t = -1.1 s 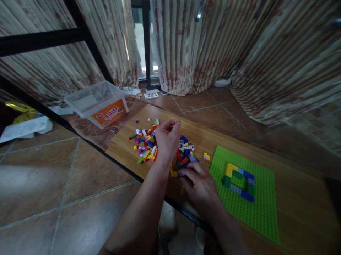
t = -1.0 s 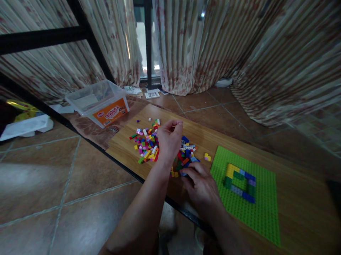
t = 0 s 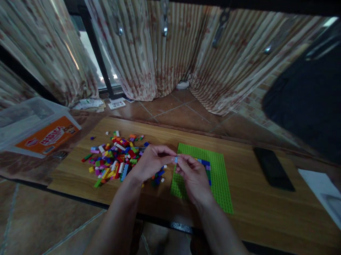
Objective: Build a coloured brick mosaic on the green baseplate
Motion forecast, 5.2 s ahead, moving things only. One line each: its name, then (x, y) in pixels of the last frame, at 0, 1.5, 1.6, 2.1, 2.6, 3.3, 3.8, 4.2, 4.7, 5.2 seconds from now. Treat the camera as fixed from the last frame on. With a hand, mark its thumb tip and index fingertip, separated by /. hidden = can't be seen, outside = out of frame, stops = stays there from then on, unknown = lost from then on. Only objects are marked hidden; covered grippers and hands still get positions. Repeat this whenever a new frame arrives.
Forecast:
small light blue brick: (176, 160) (204, 166) stops
left hand: (177, 159)/(177, 158) (169, 151)/(172, 155) (169, 151)/(172, 155) (168, 151)/(171, 155) (167, 151)/(171, 155) (167, 151)/(170, 155) (167, 151)/(170, 155) (167, 151)/(170, 155) (167, 151)/(170, 155) (168, 153)/(172, 156)
right hand: (177, 157)/(176, 158) (206, 168)/(202, 166) (205, 169)/(203, 166) (205, 168)/(203, 165) (205, 168)/(203, 165) (204, 166)/(203, 165) (204, 167)/(203, 165) (204, 165)/(204, 164) (202, 164)/(206, 166) (201, 163)/(206, 167)

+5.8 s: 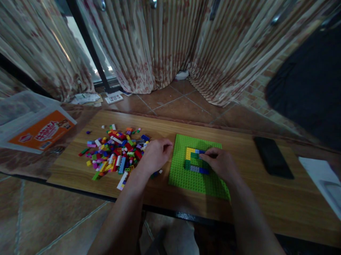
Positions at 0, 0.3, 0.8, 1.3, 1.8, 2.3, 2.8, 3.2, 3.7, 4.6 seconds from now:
left hand: (170, 147)/(174, 150) (176, 151)/(180, 155) (184, 157)/(187, 161) (187, 160)/(190, 164) (187, 161)/(190, 164) (187, 161)/(189, 165) (186, 160)/(189, 164) (166, 144)/(169, 143) (147, 139)/(147, 136) (189, 143)/(189, 149)
right hand: (200, 154)/(204, 158) (204, 154)/(203, 157) (206, 155)/(203, 155) (205, 155)/(203, 155) (203, 154)/(203, 156) (200, 155)/(203, 156) (200, 156)/(204, 156) (202, 152)/(204, 156) (204, 151)/(204, 155) (189, 159)/(188, 147)

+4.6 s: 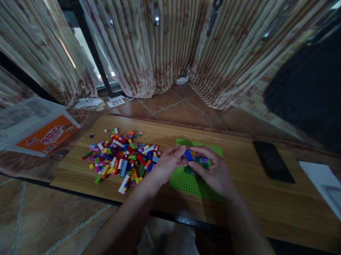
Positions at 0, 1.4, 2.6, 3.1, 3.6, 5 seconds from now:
dark blue brick: (189, 154) (194, 164) stops
left hand: (189, 147)/(189, 152) (186, 155)/(188, 157) (190, 164)/(188, 159) (191, 166)/(188, 158) (190, 166)/(188, 158) (187, 158)/(187, 157)
right hand: (190, 162)/(189, 151) (194, 169)/(193, 161) (198, 163)/(195, 166) (196, 162)/(194, 166) (196, 163)/(194, 166) (196, 158)/(195, 160)

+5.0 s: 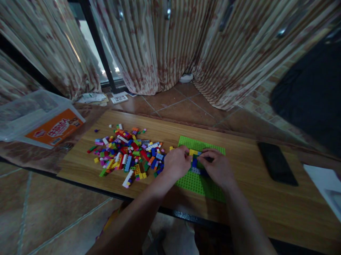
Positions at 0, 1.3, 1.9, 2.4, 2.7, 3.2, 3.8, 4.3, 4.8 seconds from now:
green baseplate: (202, 167) (202, 167) (202, 167) (201, 167) (215, 168) (211, 167) (203, 168) (200, 168) (200, 168)
left hand: (190, 156)/(189, 155) (193, 159)/(189, 155) (194, 163)/(188, 155) (193, 159)/(190, 154) (191, 154)/(191, 151) (183, 148)/(184, 147) (176, 144)/(178, 145) (153, 128)/(156, 132) (130, 125)/(131, 123)
right hand: (199, 156)/(198, 158) (201, 155)/(198, 157) (202, 156)/(199, 156) (196, 172)/(197, 151) (207, 167)/(212, 151) (209, 158)/(222, 156) (209, 160)/(213, 159) (195, 153)/(192, 153) (167, 163)/(162, 157)

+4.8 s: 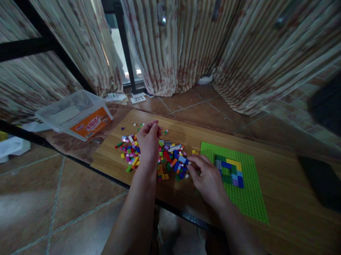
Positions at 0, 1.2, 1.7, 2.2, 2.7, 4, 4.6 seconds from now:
dark blue brick: (182, 160) (177, 165) (185, 161) (190, 159) (190, 160) hidden hidden
yellow brick: (160, 170) (160, 170) (160, 170) (160, 170) (160, 170) (167, 163) (207, 152)
left hand: (159, 125)/(159, 123) (163, 125)/(164, 125) (171, 129)/(170, 127) (173, 128)/(172, 128) (153, 125)/(153, 123) (154, 125)/(154, 124) (201, 154)/(205, 143)
right hand: (191, 166)/(185, 160) (175, 170)/(175, 160) (182, 166)/(184, 156) (189, 164)/(186, 153) (191, 165)/(186, 153) (166, 168)/(166, 159) (210, 155)/(206, 146)

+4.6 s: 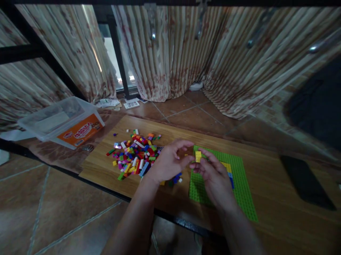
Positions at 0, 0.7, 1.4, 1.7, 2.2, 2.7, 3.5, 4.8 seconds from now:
yellow brick: (198, 156) (218, 168) (220, 172) (219, 171) (219, 173) (215, 169) stops
left hand: (193, 158)/(196, 147) (220, 175)/(223, 165) (222, 178)/(224, 169) (221, 177)/(224, 168) (216, 176)/(221, 169) (213, 175)/(218, 169) (213, 175)/(216, 171) (214, 173)/(216, 174)
right hand: (201, 158)/(198, 150) (254, 158)/(248, 156) (257, 163)/(254, 159) (254, 163)/(251, 159) (228, 173)/(225, 181) (220, 172)/(215, 176) stops

